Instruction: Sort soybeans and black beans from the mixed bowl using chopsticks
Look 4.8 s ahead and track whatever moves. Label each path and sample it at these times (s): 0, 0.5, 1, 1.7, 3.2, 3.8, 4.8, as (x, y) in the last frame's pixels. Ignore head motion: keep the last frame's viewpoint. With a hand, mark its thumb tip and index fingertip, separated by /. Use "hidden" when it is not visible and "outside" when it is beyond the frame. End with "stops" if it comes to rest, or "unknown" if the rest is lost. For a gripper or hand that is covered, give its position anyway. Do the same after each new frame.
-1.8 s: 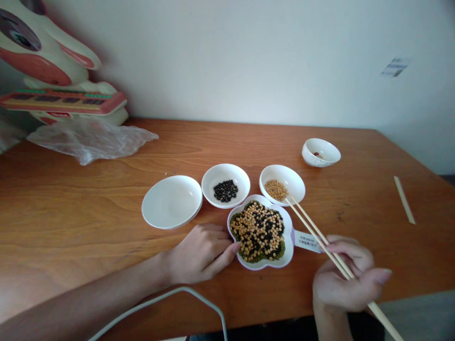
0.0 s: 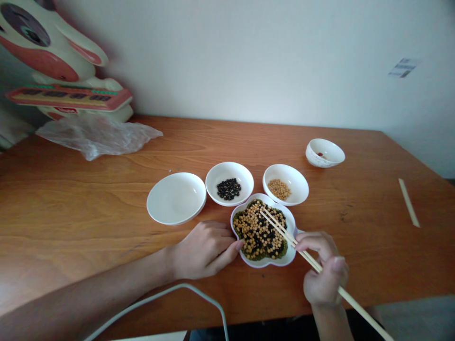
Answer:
pair of wooden chopsticks: (321, 271) (321, 271) (321, 272) (324, 272) (319, 266) (322, 265) (332, 257)
right hand: (339, 264)/(297, 253) (341, 264)/(299, 256) (342, 266)/(299, 257) (347, 267)/(301, 258) (335, 254)/(294, 246) (351, 262)/(297, 247) (394, 289)/(324, 250)

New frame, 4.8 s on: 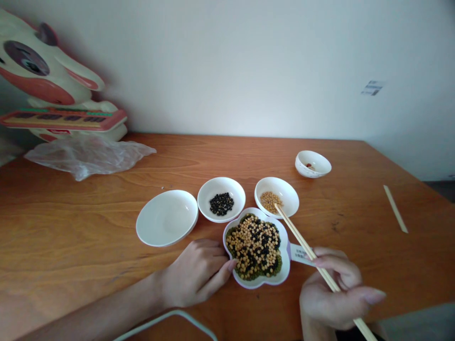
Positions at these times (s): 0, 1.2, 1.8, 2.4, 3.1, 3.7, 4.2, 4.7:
pair of wooden chopsticks: (324, 272) (326, 252) (345, 284) (314, 291) (334, 300) (337, 311) (331, 313) (326, 310)
right hand: (383, 302)/(316, 265) (308, 246)/(319, 243) (327, 266)/(313, 252) (294, 268)/(276, 268) (356, 287)/(302, 275) (403, 340)/(310, 291) (381, 334)/(296, 298) (372, 326)/(293, 297)

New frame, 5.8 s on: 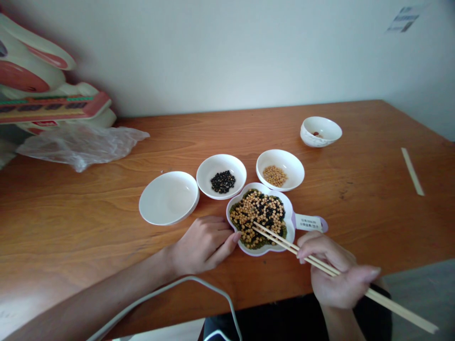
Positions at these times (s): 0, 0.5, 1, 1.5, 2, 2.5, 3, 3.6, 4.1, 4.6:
pair of wooden chopsticks: (333, 272) (330, 270) (331, 270) (332, 272) (328, 271) (324, 269) (325, 269) (322, 267) (321, 268) (317, 268)
right hand: (386, 283)/(300, 262) (382, 281)/(297, 260) (383, 280)/(298, 261) (378, 280)/(298, 263) (378, 282)/(294, 259) (368, 273)/(291, 258) (362, 268)/(293, 261) (350, 260)/(290, 259) (348, 260)/(291, 258) (346, 267)/(286, 257)

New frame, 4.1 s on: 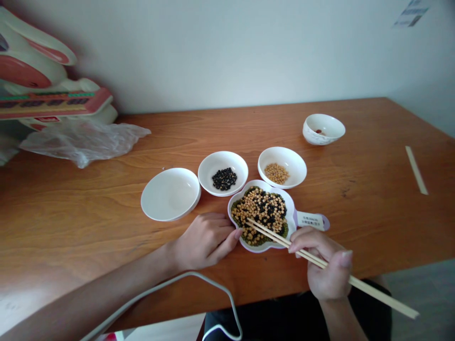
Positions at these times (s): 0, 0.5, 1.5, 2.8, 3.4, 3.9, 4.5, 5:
pair of wooden chopsticks: (323, 264) (319, 264) (318, 266) (356, 245) (347, 245) (345, 245) (348, 247) (350, 247)
left hand: (240, 234)/(230, 248) (239, 235)/(229, 249) (240, 234)/(229, 248) (244, 239)/(239, 257) (240, 232)/(237, 250) (245, 231)/(237, 218) (242, 236)/(238, 258) (241, 237)/(237, 259)
right hand: (350, 256)/(292, 254) (349, 263)/(288, 254) (342, 263)/(285, 255) (367, 226)/(344, 244) (350, 226)/(335, 242) (349, 226)/(336, 241) (353, 228)/(340, 246) (357, 228)/(342, 247)

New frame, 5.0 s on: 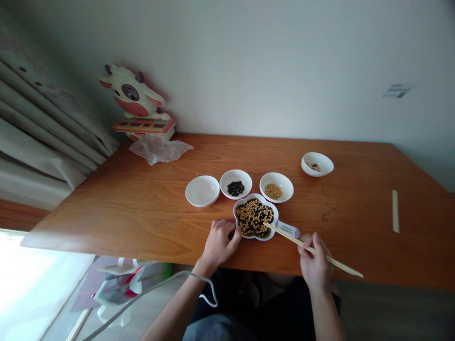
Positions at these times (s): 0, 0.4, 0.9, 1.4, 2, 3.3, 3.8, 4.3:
pair of wooden chopsticks: (311, 250) (316, 250) (290, 224) (308, 220) (291, 248) (289, 235) stops
flower-shaped handled bowl of mixed beans: (256, 217) (256, 217) (256, 217) (255, 218) (256, 227) (254, 223) stops
left hand: (239, 228)/(234, 242) (239, 228)/(235, 242) (239, 229)/(235, 241) (237, 221)/(233, 233) (234, 220)/(232, 228) (232, 214)/(229, 226) stops
right hand: (317, 238)/(307, 251) (324, 237)/(303, 242) (290, 211)/(276, 219) (314, 208)/(296, 216) (299, 235)/(286, 247) (295, 223)/(277, 231) (293, 227)/(274, 234) (301, 228)/(277, 233)

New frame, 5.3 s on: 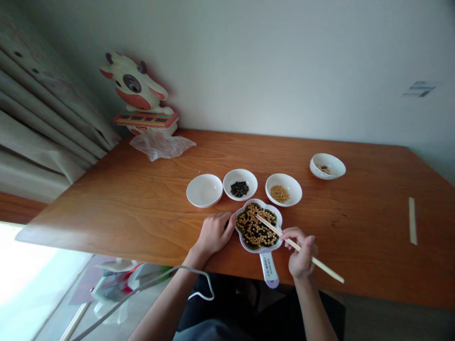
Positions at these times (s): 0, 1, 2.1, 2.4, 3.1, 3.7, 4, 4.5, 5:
pair of wooden chopsticks: (299, 248) (275, 188) (275, 196) (274, 197) (272, 198) stops
right hand: (312, 240)/(281, 241) (254, 185)/(269, 202) (258, 190)/(273, 208) (256, 192)/(272, 205) (252, 196)/(268, 206) (251, 191)/(265, 206) (255, 185)/(265, 205) (257, 179)/(266, 203) (254, 186)/(265, 204)

